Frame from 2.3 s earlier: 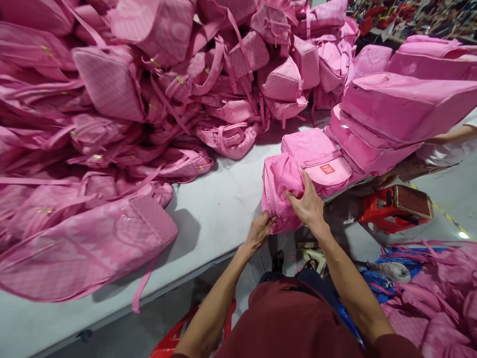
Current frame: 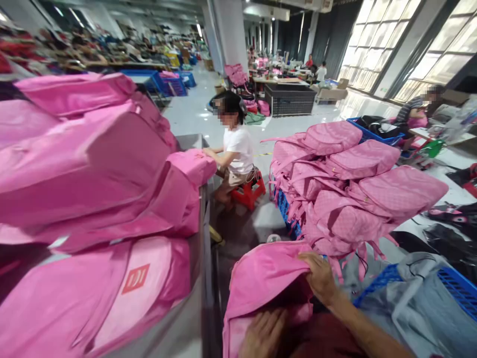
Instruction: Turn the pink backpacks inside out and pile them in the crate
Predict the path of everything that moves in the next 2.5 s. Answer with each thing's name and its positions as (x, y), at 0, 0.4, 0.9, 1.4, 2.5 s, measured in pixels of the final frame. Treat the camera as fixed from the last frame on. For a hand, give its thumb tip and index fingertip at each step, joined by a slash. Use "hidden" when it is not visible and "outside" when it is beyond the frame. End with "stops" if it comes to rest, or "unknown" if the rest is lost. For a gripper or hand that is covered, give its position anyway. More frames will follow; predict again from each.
pink backpack: (267, 293) (279, 254) (275, 249) (272, 245) (262, 244)
right hand: (300, 266)/(293, 260) (292, 235)/(292, 240) unknown

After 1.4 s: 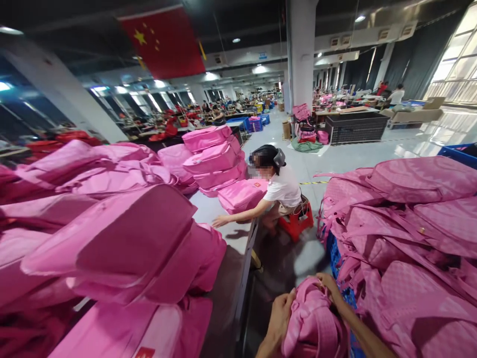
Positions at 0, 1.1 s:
pink backpack: (313, 320) (300, 306)
right hand: (309, 277)/(321, 286) (322, 273)/(325, 288)

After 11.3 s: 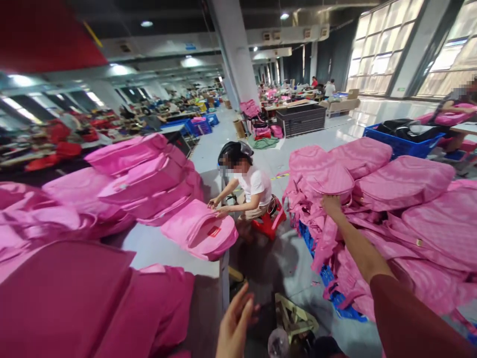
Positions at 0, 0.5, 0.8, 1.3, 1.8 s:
left hand: (250, 298)/(246, 285) outside outside unknown

